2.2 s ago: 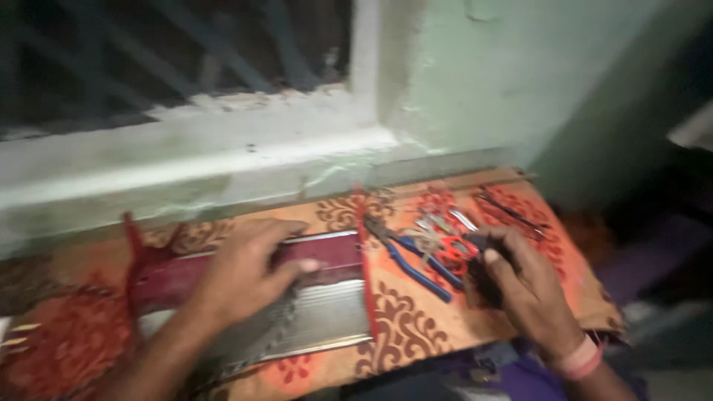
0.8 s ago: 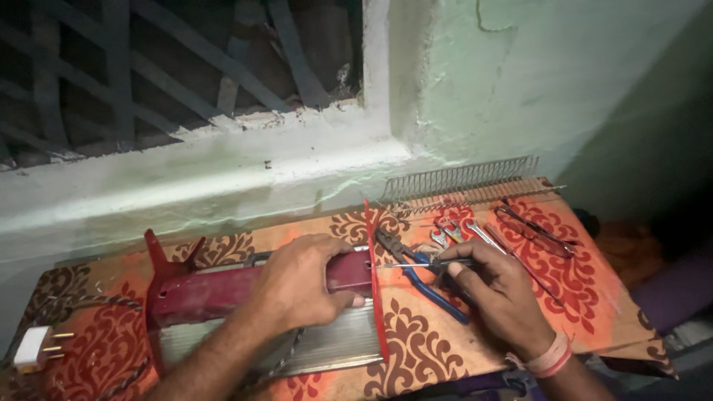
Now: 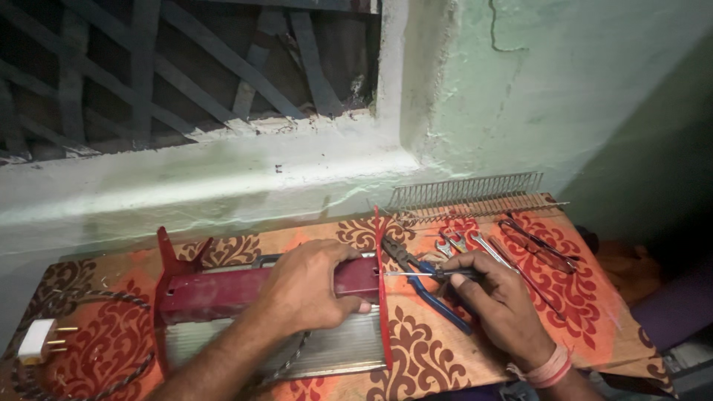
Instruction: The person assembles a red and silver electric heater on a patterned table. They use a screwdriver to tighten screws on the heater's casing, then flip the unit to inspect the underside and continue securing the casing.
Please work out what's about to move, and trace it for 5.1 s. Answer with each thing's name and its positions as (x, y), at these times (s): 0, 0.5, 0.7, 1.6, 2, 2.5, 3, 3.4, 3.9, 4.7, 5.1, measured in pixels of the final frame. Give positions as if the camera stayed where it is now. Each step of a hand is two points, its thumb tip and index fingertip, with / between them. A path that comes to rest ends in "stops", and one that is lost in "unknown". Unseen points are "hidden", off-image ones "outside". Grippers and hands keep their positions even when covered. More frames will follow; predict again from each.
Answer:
black-handled screwdriver: (440, 275) (438, 269) (437, 271) (438, 267) (437, 267) (470, 257) (502, 301) stops
bundle of beige string: (446, 265) (446, 265) (446, 265) (446, 265) (446, 265) (446, 265) (446, 265) (446, 265) (455, 250) (448, 196) (448, 196)
right hand: (456, 279)/(444, 269) (450, 269)/(438, 263) (450, 271)/(436, 267) (445, 274)/(438, 262) (446, 269)/(440, 259) (472, 260)/(466, 253) (525, 271)/(526, 261) (487, 276)/(486, 260) (475, 247)/(467, 238) (521, 244)/(518, 234) (484, 278)/(494, 268)

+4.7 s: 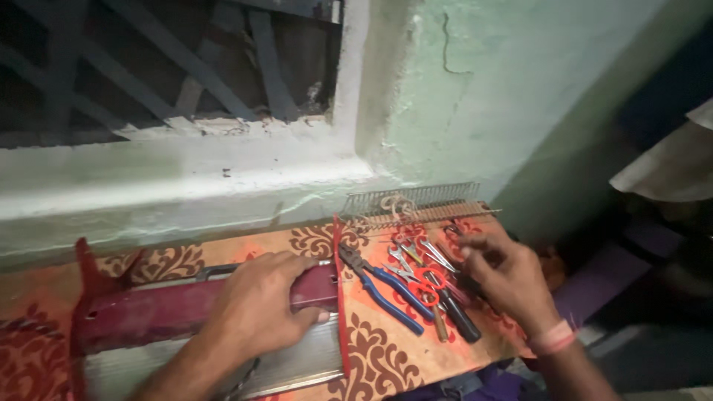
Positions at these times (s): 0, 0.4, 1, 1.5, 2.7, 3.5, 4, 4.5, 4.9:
red and silver electric heater: (212, 331) (213, 333) (214, 336) (213, 331) (213, 327) (210, 329) (233, 322) (219, 340) (219, 340)
pink and yellow screwdriver: (429, 271) (429, 271) (429, 271) (447, 283) (512, 272) (518, 284) (502, 282) (411, 292) (406, 316)
left hand: (318, 315)/(315, 259) (319, 317)/(313, 262) (322, 319)/(313, 264) (322, 317)/(317, 259) (327, 315)/(317, 258) (318, 312)/(312, 257) (341, 293)/(333, 243) (333, 289)/(335, 282) (330, 296)/(334, 291)
right hand: (465, 252)/(463, 243) (434, 285)/(442, 275) (445, 294)/(445, 286) (467, 300)/(463, 281) (531, 286)/(518, 286) (541, 290)/(530, 298) (529, 294)/(519, 289) (450, 291)/(444, 280) (426, 324)/(421, 305)

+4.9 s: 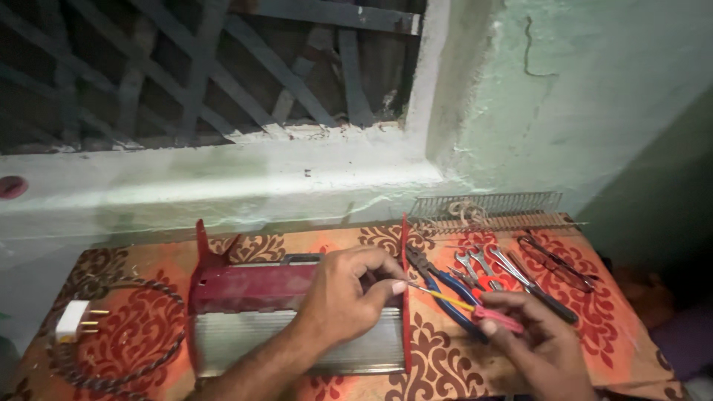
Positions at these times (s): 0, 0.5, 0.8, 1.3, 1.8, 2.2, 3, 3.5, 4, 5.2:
pink and yellow screwdriver: (474, 310) (496, 291) (481, 282) (478, 282) (477, 282) (477, 283) (477, 281) stops
left hand: (397, 285)/(401, 281) (382, 313)/(374, 259) (387, 308)/(381, 255) (388, 309)/(378, 258) (387, 309)/(377, 260) stops
right hand: (493, 329)/(488, 309) (507, 301)/(501, 289) (495, 290)/(487, 276) (492, 291)/(483, 276) (488, 290)/(480, 277) (489, 291)/(480, 279) (490, 288)/(481, 278) (485, 286)/(478, 275) (488, 280)/(484, 270) (490, 281)/(482, 269)

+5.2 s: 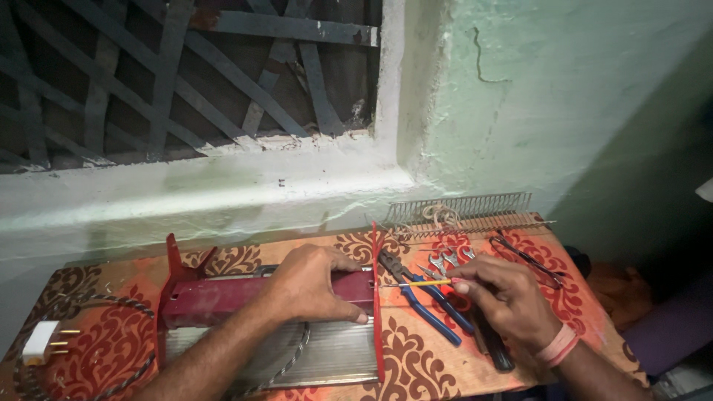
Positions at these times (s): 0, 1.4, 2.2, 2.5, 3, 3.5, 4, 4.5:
pink and yellow screwdriver: (451, 282) (448, 291) (443, 293) (439, 293) (426, 289) (427, 287) (425, 283) (431, 290)
right hand: (460, 285)/(453, 274) (455, 294)/(446, 287) (447, 293)/(442, 288) (446, 300)/(439, 289) (441, 306)/(433, 288) (447, 303)/(436, 288) (442, 307)/(430, 283) (444, 308)/(433, 290)

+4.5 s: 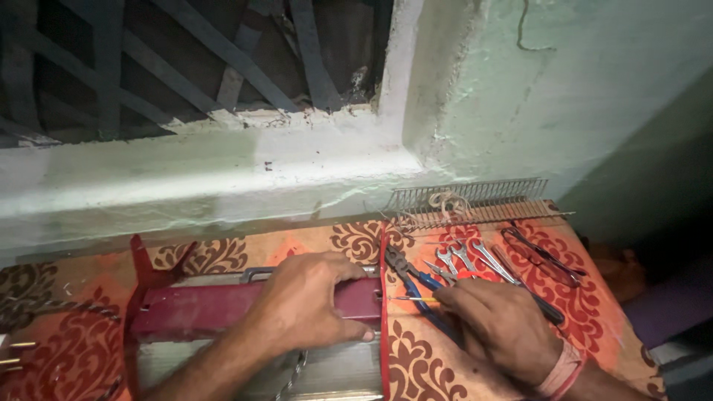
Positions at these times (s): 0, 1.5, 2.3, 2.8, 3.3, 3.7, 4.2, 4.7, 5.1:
red and silver electric heater: (258, 336) (276, 328) (301, 316) (298, 314) (294, 311) (292, 313) (284, 313) (284, 317) (284, 311)
pink and yellow screwdriver: (446, 300) (475, 322) stops
left hand: (363, 338)/(356, 277) (155, 305)/(126, 266) (156, 296)/(161, 291) (155, 297)/(153, 288) (148, 296)/(155, 292) (139, 288)/(150, 276) (161, 302)/(149, 266) (320, 319)/(311, 264) (361, 316)/(357, 273)
right hand: (454, 313)/(443, 294) (390, 313)/(399, 274) (428, 279)/(422, 270) (424, 283)/(422, 278) (414, 275)/(412, 272) (413, 272)/(411, 273) (409, 277)/(403, 272) (408, 277)/(404, 285) (395, 274)/(395, 280)

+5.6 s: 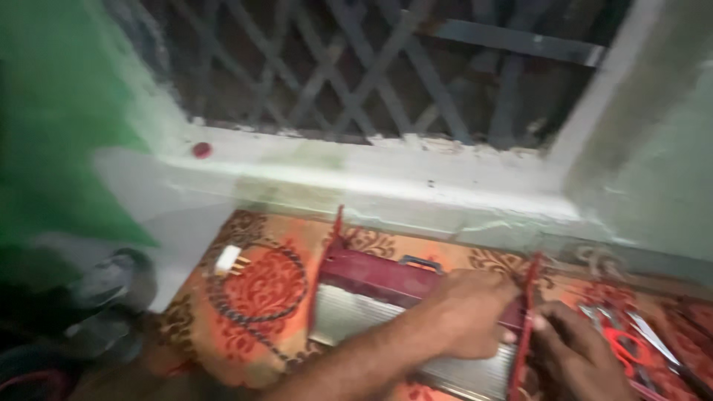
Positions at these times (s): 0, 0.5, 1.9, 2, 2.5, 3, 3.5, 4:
pink and yellow screwdriver: (645, 387) (645, 387) hidden hidden (613, 357) (605, 356) (619, 359) (608, 348)
left hand: (508, 338)/(508, 296) (505, 341)/(514, 294) (510, 348)/(516, 291) (516, 350)/(517, 289) (519, 370)/(520, 292) (519, 370)/(517, 291) (517, 370)/(517, 293) (518, 365)/(515, 291)
right hand: (535, 325)/(526, 328) (545, 338)/(537, 331) (639, 367)/(628, 343) (631, 362)/(614, 338) (607, 363)/(592, 343) (600, 361)/(583, 346) (612, 363)/(586, 339) (614, 351)/(586, 341)

